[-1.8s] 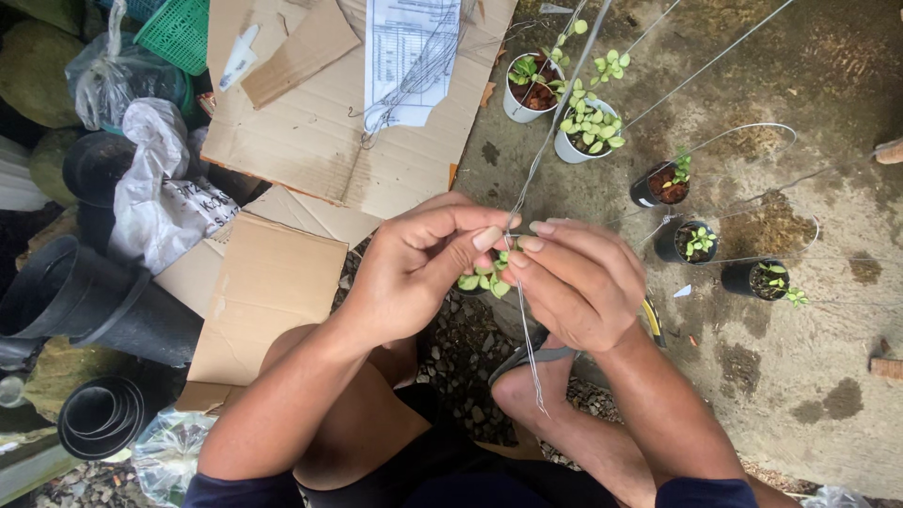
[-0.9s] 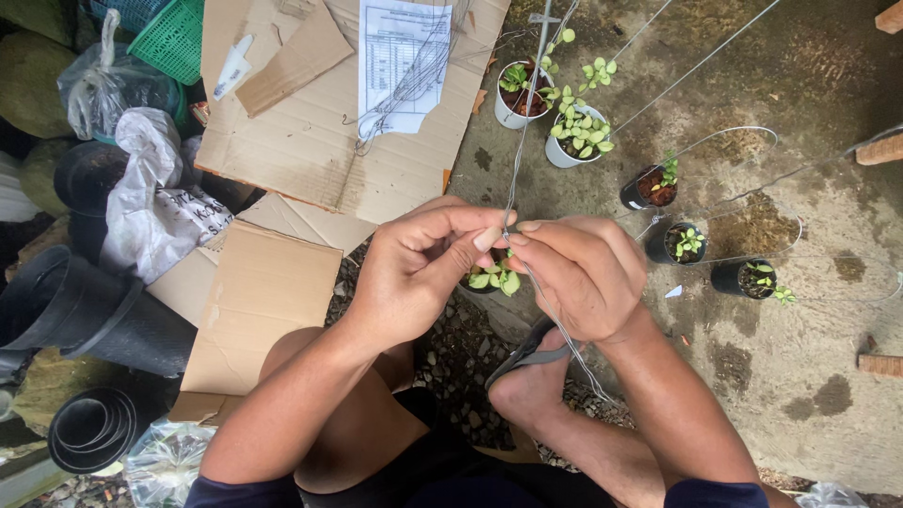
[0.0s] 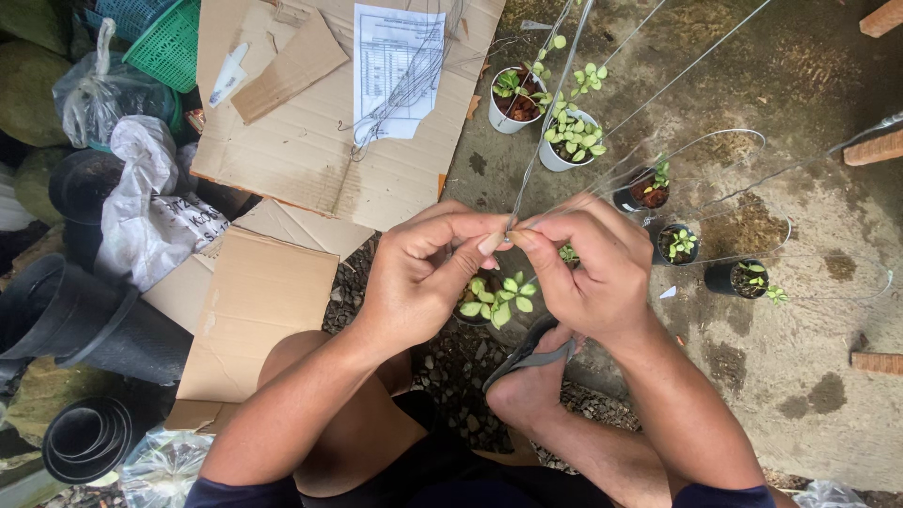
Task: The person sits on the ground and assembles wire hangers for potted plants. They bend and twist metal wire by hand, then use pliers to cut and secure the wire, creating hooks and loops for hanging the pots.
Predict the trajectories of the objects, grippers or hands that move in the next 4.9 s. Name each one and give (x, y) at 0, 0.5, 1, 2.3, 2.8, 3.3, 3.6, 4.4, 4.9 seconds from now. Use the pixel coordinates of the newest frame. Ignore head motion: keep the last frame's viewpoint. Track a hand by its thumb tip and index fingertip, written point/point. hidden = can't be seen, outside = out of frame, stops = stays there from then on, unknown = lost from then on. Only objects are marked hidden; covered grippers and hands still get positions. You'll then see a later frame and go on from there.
twisted metal wire hanger: (511, 226) (521, 220) (526, 224) (534, 224) (533, 221) (529, 219) (530, 216) (526, 193) (514, 200)
small dark pot with variegated plant: (488, 298) (497, 298) (503, 274) (507, 291) (506, 295) (501, 278) (494, 264) (500, 250) (484, 259)
left hand: (488, 241)/(510, 223) (502, 249)/(518, 224) (502, 249)/(518, 231) (507, 238)/(525, 225) (507, 236)/(527, 218) (508, 231)/(528, 213) (503, 222)/(523, 205) (509, 213)/(524, 185) (503, 202)/(514, 197)
right hand: (520, 228)/(537, 228) (528, 232)/(537, 232) (537, 235)/(550, 224) (554, 200)/(554, 202) (549, 191)/(548, 196) (537, 188)/(529, 185) (545, 210)/(557, 178) (530, 197)/(544, 197) (517, 208)/(530, 204)

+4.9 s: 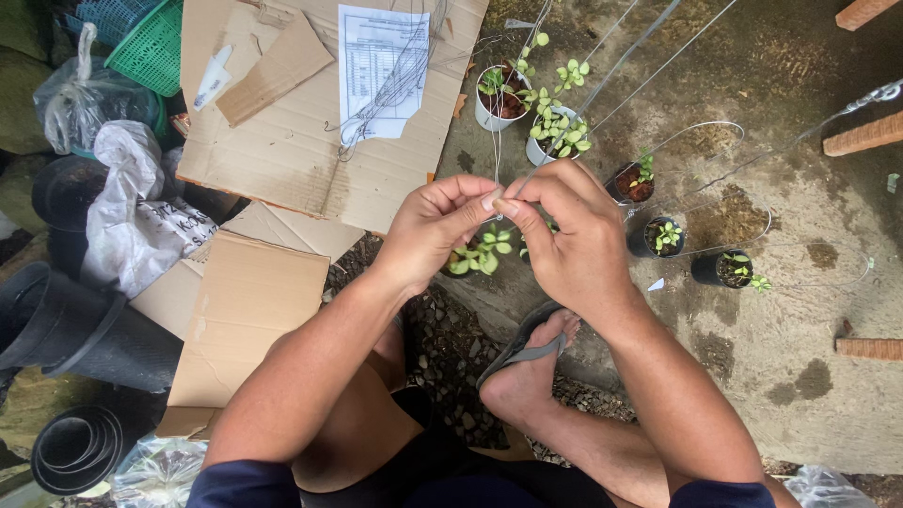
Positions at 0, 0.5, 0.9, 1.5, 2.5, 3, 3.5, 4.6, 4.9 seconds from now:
twisted metal wire hanger: (499, 195) (500, 185) (509, 182) (514, 185) (501, 179) (474, 187) (502, 198) (475, 200) (468, 209)
small dark pot with variegated plant: (473, 254) (479, 224) hidden hidden (484, 240) hidden hidden (454, 273) (425, 215)
left hand: (489, 199)/(500, 194) (484, 183)/(486, 178) (493, 196)/(489, 179) (499, 199)/(494, 188) (484, 196)/(480, 177) (480, 204)/(482, 186) (485, 193)/(517, 178) (458, 205)/(434, 180) (448, 218)/(470, 214)
right hand: (503, 201)/(514, 197) (509, 190)/(522, 191) (522, 179)/(537, 181) (523, 168)/(540, 172) (505, 175)/(534, 149) (477, 187)/(476, 172) (487, 232)/(491, 216) (498, 222)/(498, 208) (488, 221)/(485, 212)

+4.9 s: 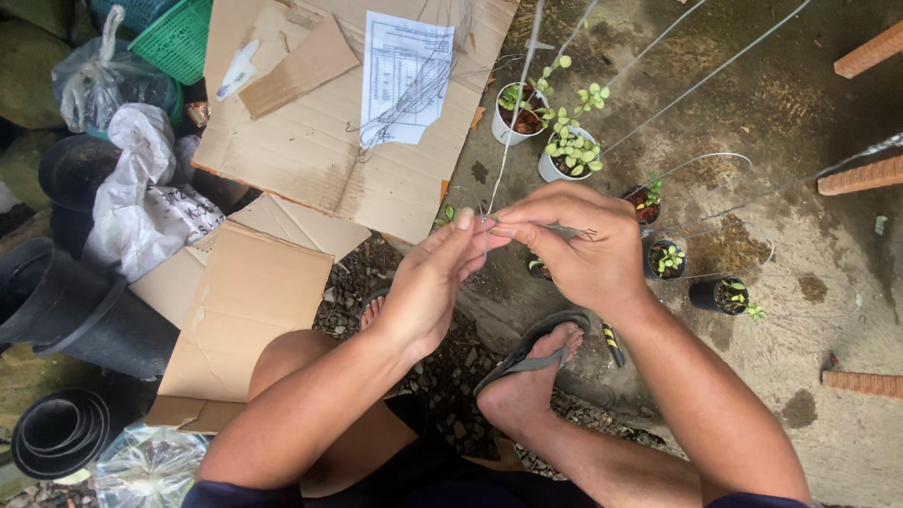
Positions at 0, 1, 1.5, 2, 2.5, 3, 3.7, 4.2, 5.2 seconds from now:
twisted metal wire hanger: (488, 214) (505, 234) (499, 225) (499, 218) (495, 221) (477, 221) (489, 197) (504, 208) (483, 261)
small dark pot with variegated plant: (446, 217) (417, 234) (424, 234) (424, 229) (419, 226) (453, 289) (441, 245) (441, 283) (441, 370)
left hand: (466, 222)/(485, 220) (488, 243)/(500, 233) (482, 234)/(497, 216) (478, 231)/(494, 218) (472, 222)/(483, 229) (470, 219)/(485, 222) (488, 231)/(488, 192) (491, 228)/(494, 214) (473, 255)/(486, 259)
right hand: (509, 227)/(509, 218) (515, 248)/(514, 241) (496, 236)/(510, 232) (496, 230)/(504, 235) (504, 233)/(506, 229) (497, 234)/(498, 230) (502, 203)/(506, 201) (511, 214)/(523, 217) (494, 263)/(496, 261)

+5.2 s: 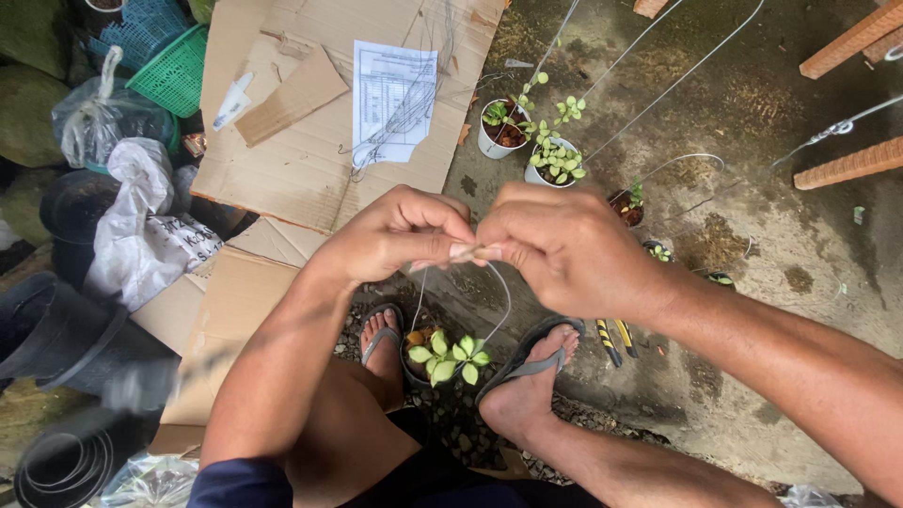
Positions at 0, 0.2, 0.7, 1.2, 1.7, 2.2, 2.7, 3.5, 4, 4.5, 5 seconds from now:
twisted metal wire hanger: (473, 251) (478, 237) (486, 235) (479, 216) (489, 235) (479, 227) (482, 215) (495, 215) (496, 214) (491, 245) (494, 254)
small dark pot with variegated plant: (439, 356) (444, 335) (461, 262) (454, 285) (468, 273) (462, 285) (472, 269) (468, 272) (471, 272) (459, 301) (466, 299)
left hand: (463, 248)/(475, 252) (464, 247)/(474, 254) (475, 251)/(483, 231) (476, 216)/(467, 222) (476, 238)/(482, 234) (478, 235)/(474, 236) (478, 237)/(483, 229) (478, 230)/(493, 224) (474, 226)/(489, 223) (470, 246)/(482, 251) (478, 257)/(488, 262)
right hand: (482, 251)/(484, 249) (491, 246)/(489, 238) (507, 239)/(510, 236) (497, 223)/(501, 217) (509, 238)/(514, 229) (482, 235)/(481, 218) (494, 208)/(499, 206) (502, 199)/(507, 197) (504, 191)/(513, 184) (529, 246)/(496, 220) (535, 238)/(514, 225)

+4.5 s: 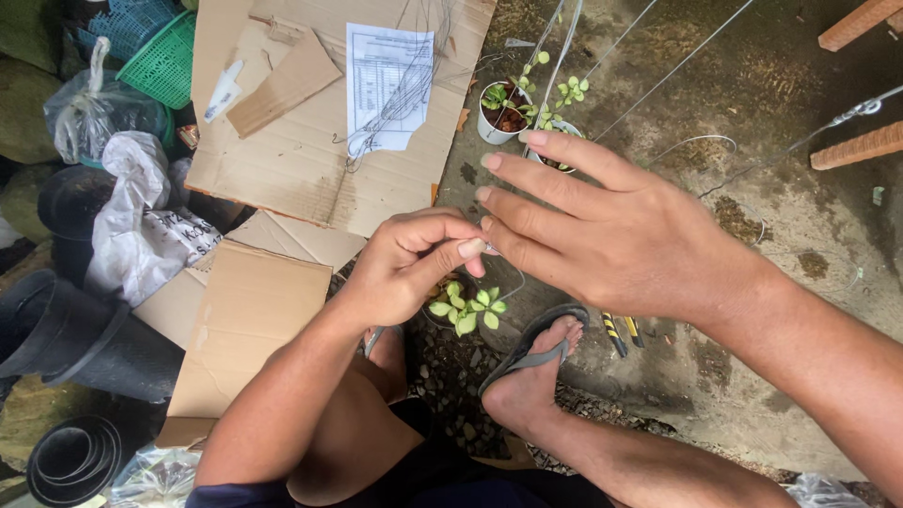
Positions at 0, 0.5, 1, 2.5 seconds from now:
twisted metal wire hanger: (494, 246) (497, 255) (490, 250) (480, 208)
small dark pot with variegated plant: (461, 305) (468, 302) (478, 297) (473, 251)
left hand: (473, 246)/(486, 250) (481, 258)/(492, 262) (486, 253)/(499, 255) (476, 213)/(473, 213)
right hand: (534, 248)/(498, 221) (540, 239)/(517, 226) (547, 234)/(533, 222) (495, 220)/(491, 214)

